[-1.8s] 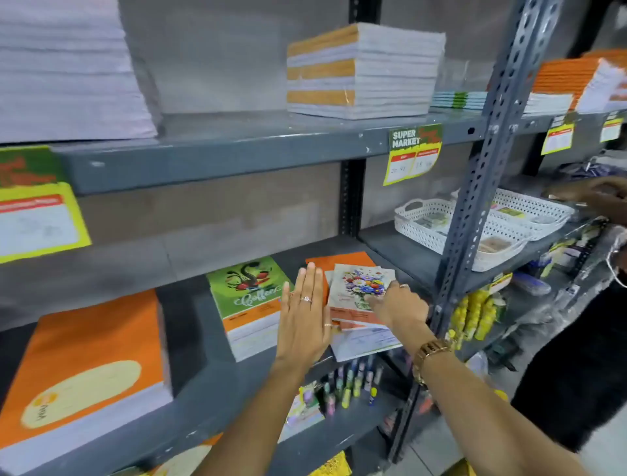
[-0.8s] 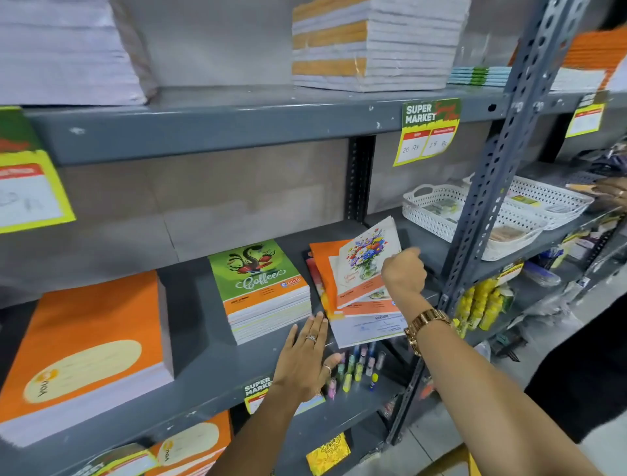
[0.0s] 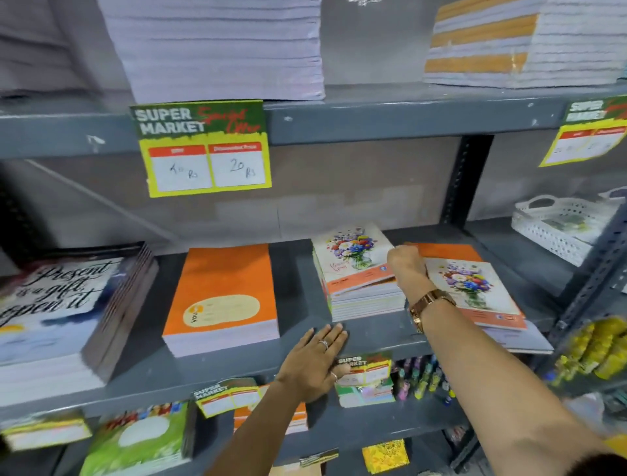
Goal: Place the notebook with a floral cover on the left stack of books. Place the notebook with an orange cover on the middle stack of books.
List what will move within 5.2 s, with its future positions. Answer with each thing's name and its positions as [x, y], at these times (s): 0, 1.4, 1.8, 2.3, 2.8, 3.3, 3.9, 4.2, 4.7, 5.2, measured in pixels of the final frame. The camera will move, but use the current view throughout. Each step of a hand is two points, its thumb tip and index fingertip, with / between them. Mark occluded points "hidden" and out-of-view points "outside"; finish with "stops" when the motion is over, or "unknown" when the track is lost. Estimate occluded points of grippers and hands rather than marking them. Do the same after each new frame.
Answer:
floral cover notebook: [472, 291] [469, 273] [439, 213] [355, 254] stops
orange cover notebook: [449, 254] [449, 254] [449, 254] [449, 254] [449, 254] [487, 265] [497, 257] [467, 234] [286, 245] [214, 284]
left hand: [347, 362]/[348, 326] [421, 349]/[419, 316] [392, 352]/[392, 319] [383, 360]/[379, 323] [407, 336]/[393, 310] [448, 318]/[430, 298] [436, 297]/[435, 286] [409, 274]/[416, 265] [254, 285]/[252, 277] [175, 318]/[178, 311]
right hand: [393, 254]/[390, 255] [508, 281]/[527, 283] [488, 206]/[494, 210] [393, 250]/[401, 253] [451, 271]/[473, 264] [478, 305]/[513, 310] [519, 295]/[512, 288] [495, 267]/[491, 258] [334, 269]/[335, 255] [251, 305]/[259, 301]

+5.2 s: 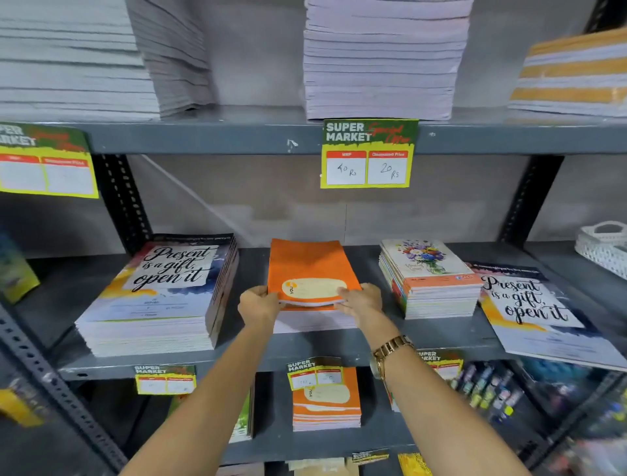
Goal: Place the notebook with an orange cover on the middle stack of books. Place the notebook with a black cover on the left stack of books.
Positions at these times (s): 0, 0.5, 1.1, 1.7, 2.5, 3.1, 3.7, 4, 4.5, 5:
black-topped "Present is a gift" notebook: [534, 311] [534, 311] [534, 311] [544, 304] [489, 245] [280, 235] [167, 262] [167, 270] stops
left hand: [276, 298]/[277, 293] [314, 292]/[309, 277] [468, 311]/[467, 309] [505, 328]/[504, 327] [444, 271]/[450, 268] [233, 265]/[241, 261] [93, 293]/[104, 295] [115, 297]/[123, 275] [129, 319]/[128, 287] [120, 318]/[123, 293]
right hand: [336, 294]/[341, 293] [382, 280]/[391, 272] [546, 318]/[558, 310] [591, 338]/[614, 346] [551, 279]/[558, 280] [331, 252]/[340, 251] [198, 282]/[223, 284] [189, 287]/[214, 272] [171, 312]/[181, 285] [173, 315]/[180, 289]

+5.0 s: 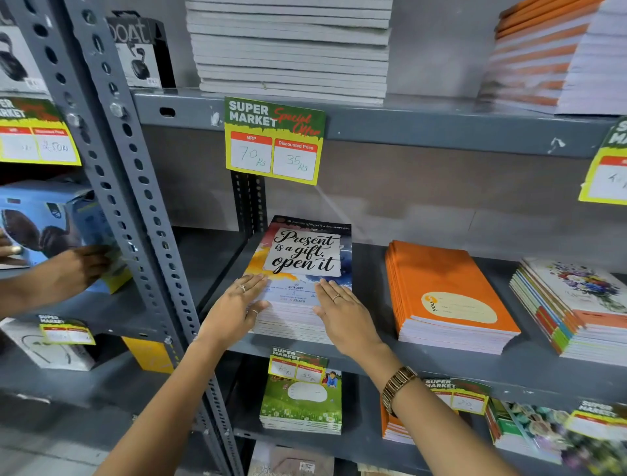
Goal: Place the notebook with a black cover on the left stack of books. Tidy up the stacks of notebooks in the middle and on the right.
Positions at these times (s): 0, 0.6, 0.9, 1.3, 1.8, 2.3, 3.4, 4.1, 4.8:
left hand: [266, 299]/[267, 274] [268, 302]/[268, 278] [267, 301]/[266, 277] [341, 301]/[322, 289] [435, 325]/[433, 294] [435, 324]/[429, 294] [433, 324]/[420, 295] [430, 326]/[418, 298] [524, 314]/[487, 304]
right hand: [313, 305]/[316, 279] [314, 305]/[316, 279] [314, 304]/[316, 278] [392, 304]/[393, 285] [477, 327]/[485, 302] [471, 326]/[478, 299] [468, 328]/[475, 300] [484, 329]/[474, 300] [567, 330]/[584, 303]

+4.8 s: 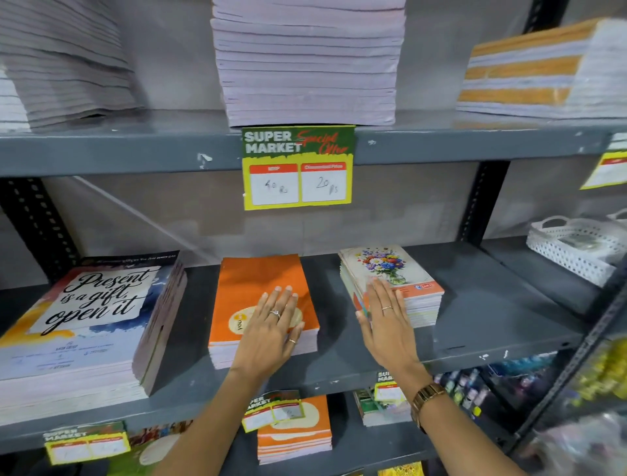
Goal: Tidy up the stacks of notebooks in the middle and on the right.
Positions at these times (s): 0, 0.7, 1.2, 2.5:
left hand: [302, 313]/[291, 307] [379, 311]/[366, 276] [379, 305]/[362, 272] [375, 304]/[369, 283]
right hand: [359, 312]/[370, 284] [423, 298]/[438, 278] [427, 298]/[438, 279] [436, 300]/[431, 284]

